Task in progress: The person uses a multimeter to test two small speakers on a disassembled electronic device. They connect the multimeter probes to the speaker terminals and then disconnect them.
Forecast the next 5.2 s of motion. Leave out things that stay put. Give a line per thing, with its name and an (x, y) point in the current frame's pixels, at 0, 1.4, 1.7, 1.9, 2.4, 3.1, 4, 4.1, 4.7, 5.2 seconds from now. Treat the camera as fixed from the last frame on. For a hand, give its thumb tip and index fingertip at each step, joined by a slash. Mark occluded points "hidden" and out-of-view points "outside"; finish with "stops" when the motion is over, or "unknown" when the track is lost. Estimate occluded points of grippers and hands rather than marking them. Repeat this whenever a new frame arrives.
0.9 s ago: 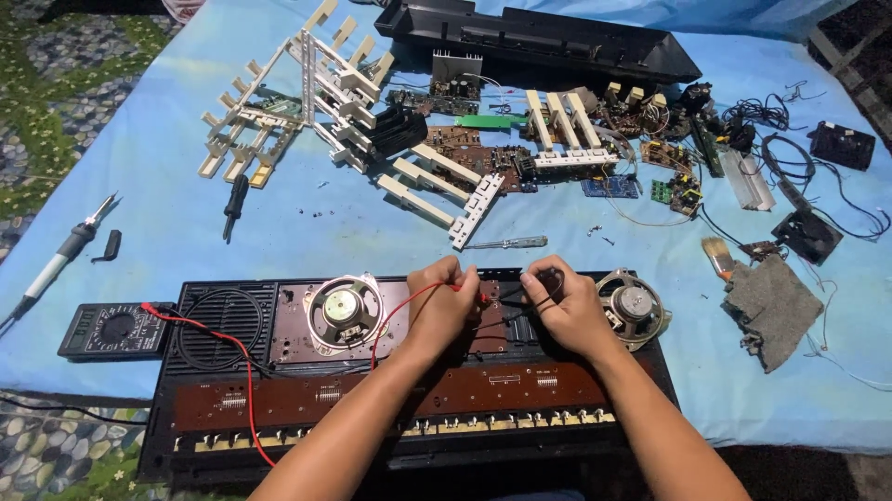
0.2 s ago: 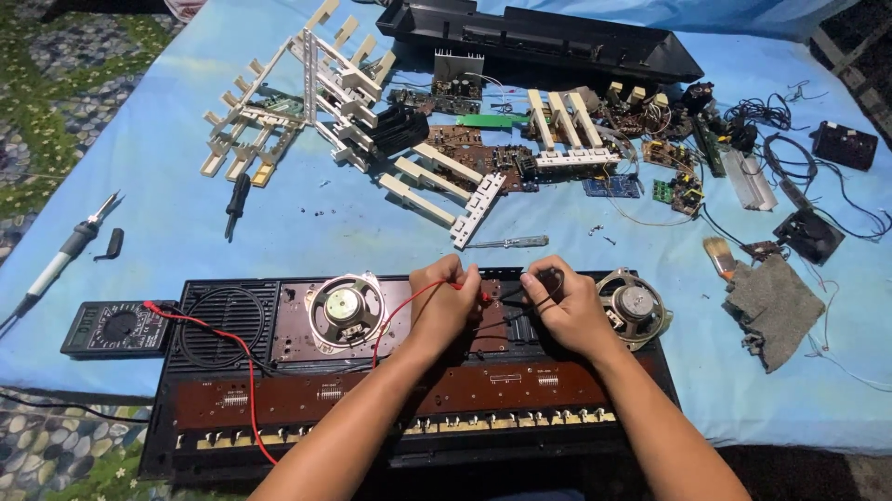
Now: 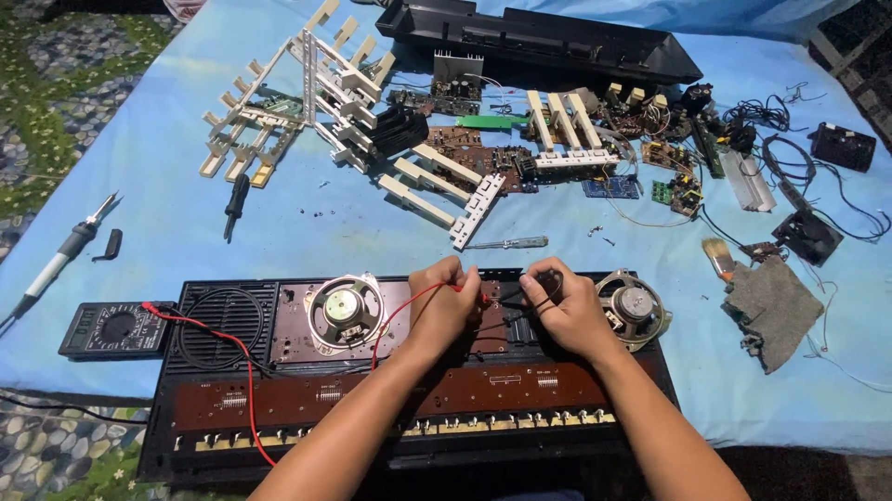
red multimeter probe: (470, 291) (463, 290) (461, 290) (458, 290) (461, 295) (459, 298) (474, 302) (475, 308) (318, 379) (225, 432)
black multimeter probe: (527, 288) (521, 291) (519, 290) (518, 290) (514, 292) (512, 297) (519, 294) (521, 294) (518, 307) hidden
left hand: (475, 273)/(461, 298) (463, 271)/(449, 292) (467, 275)/(454, 294) (463, 274)/(452, 290) (458, 271)/(451, 289) (458, 278)/(447, 299) (471, 278)/(461, 300) (480, 283)/(467, 308) (330, 343)/(331, 378) (194, 410)/(208, 440)
right hand: (524, 279)/(526, 284) (520, 284)/(519, 286) (518, 285)/(518, 287) (517, 287)/(516, 287) (511, 287)/(512, 286) (516, 291)/(515, 288) (514, 289)/(515, 290) (518, 287)/(519, 289) (503, 301)/(505, 300) (374, 332)/(364, 274)

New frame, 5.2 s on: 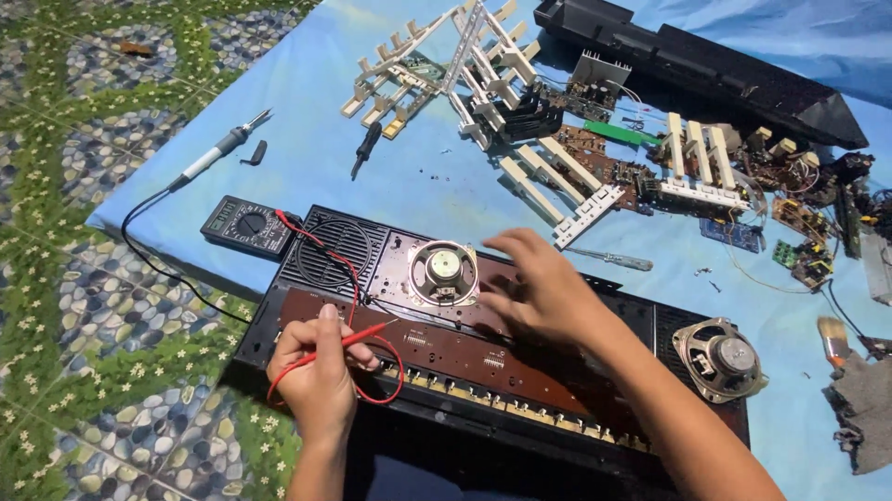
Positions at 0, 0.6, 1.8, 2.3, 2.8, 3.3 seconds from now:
red multimeter probe: (343, 342) (338, 359) (298, 426) (210, 440) outside outside
black multimeter probe: hidden hidden hidden hidden (687, 245) (700, 228)
small round speaker with metal frame: (443, 271) (463, 246) (491, 222) stops
black digital multimeter: (248, 225) (248, 225) (248, 225) (248, 225) (248, 225) (268, 230)
left hand: (325, 315)/(329, 345) (325, 328)/(326, 356) (297, 389)/(292, 421) (168, 402)/(198, 426) outside outside
right hand: (481, 298)/(485, 242) (449, 268)/(459, 231) (529, 309)/(525, 297) unknown

